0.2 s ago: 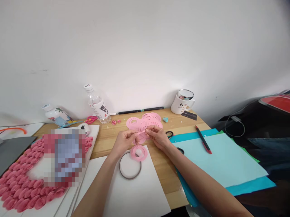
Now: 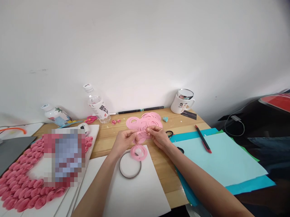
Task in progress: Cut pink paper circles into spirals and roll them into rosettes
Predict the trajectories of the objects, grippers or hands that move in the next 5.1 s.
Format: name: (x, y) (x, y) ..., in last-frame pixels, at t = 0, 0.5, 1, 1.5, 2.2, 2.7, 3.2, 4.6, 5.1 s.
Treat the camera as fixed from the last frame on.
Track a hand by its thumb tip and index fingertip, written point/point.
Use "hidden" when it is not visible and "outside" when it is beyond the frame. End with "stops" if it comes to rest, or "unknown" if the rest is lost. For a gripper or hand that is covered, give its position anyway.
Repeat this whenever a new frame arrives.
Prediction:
pink paper spiral: (140, 146) (139, 146) (137, 147) (137, 147) (137, 146) (137, 146) (137, 147) (143, 141) (144, 142)

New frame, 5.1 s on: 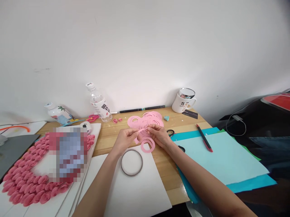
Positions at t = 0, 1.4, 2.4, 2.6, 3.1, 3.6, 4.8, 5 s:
pink paper spiral: (145, 140) (144, 141) (141, 138) stops
left hand: (140, 133)/(141, 140) (139, 131)/(139, 139) (139, 132)/(140, 139) (140, 131)/(141, 136) (140, 132)/(142, 136) (140, 131)/(142, 128) stops

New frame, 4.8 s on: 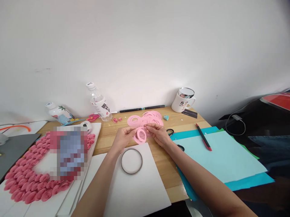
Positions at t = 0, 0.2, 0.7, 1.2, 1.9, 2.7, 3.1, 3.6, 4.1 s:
left hand: (140, 130)/(142, 128) (140, 130)/(142, 128) (139, 130)/(141, 127) (141, 131)/(143, 129) (141, 131)/(143, 128) (140, 130)/(140, 134) (141, 131)/(140, 135) (137, 129)/(137, 134) (136, 130)/(137, 134)

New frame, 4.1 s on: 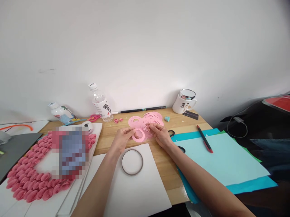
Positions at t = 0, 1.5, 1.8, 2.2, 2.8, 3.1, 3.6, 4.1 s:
pink paper spiral: (139, 134) (145, 137) stops
left hand: (137, 130)/(138, 135) (144, 133)/(145, 136) (143, 133)/(144, 137) (142, 132)/(143, 136) (144, 133)/(145, 135) (142, 132)/(143, 135) (142, 133)/(143, 136) (144, 135)/(145, 135)
right hand: (151, 126)/(150, 126) (149, 130)/(150, 129) (148, 131)/(149, 130) (148, 130)/(146, 128) (147, 131)/(148, 130) (148, 130)/(146, 128) (148, 130)/(147, 128) (145, 133)/(146, 132)

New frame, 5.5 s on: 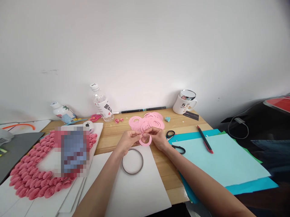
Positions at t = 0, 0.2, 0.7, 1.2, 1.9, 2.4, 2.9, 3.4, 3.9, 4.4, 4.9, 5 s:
left hand: (145, 135)/(145, 136) (144, 134)/(144, 136) (144, 136)/(145, 137) (144, 136)/(146, 138) (144, 137)/(145, 138) (145, 137)/(145, 139) (144, 134)/(143, 135) (141, 131)/(141, 132) (146, 139)/(144, 134) (148, 139)/(143, 140) (141, 130)/(138, 133) (142, 130)/(139, 133)
right hand: (145, 135)/(145, 134) (145, 135)/(143, 132) (144, 136)/(143, 133) (144, 135)/(143, 133) (144, 135)/(143, 134) (143, 138)/(144, 134) (143, 138)/(142, 134) (145, 134)/(144, 128) (147, 132)/(147, 125) (144, 136)/(145, 129) (140, 142)/(140, 140) (140, 141)/(140, 139)

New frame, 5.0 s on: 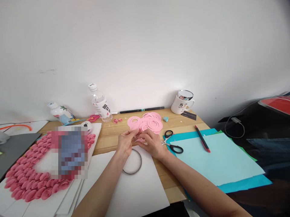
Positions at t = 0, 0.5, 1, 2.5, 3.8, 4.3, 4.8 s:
pink paper spiral: (138, 138) (136, 139) (138, 136) (141, 133) (141, 133) (142, 133) (144, 132)
left hand: (140, 130)/(138, 133) (141, 131)/(139, 134) (140, 130)/(138, 131) (141, 131)/(141, 131) (141, 134)/(140, 126) (144, 134)/(144, 132) (146, 135)/(143, 128)
right hand: (138, 141)/(138, 139) (139, 139)/(137, 140) (141, 138)/(138, 138) (143, 133)/(142, 132) (142, 134)/(144, 135) (144, 133)/(145, 134) (146, 132)/(147, 133)

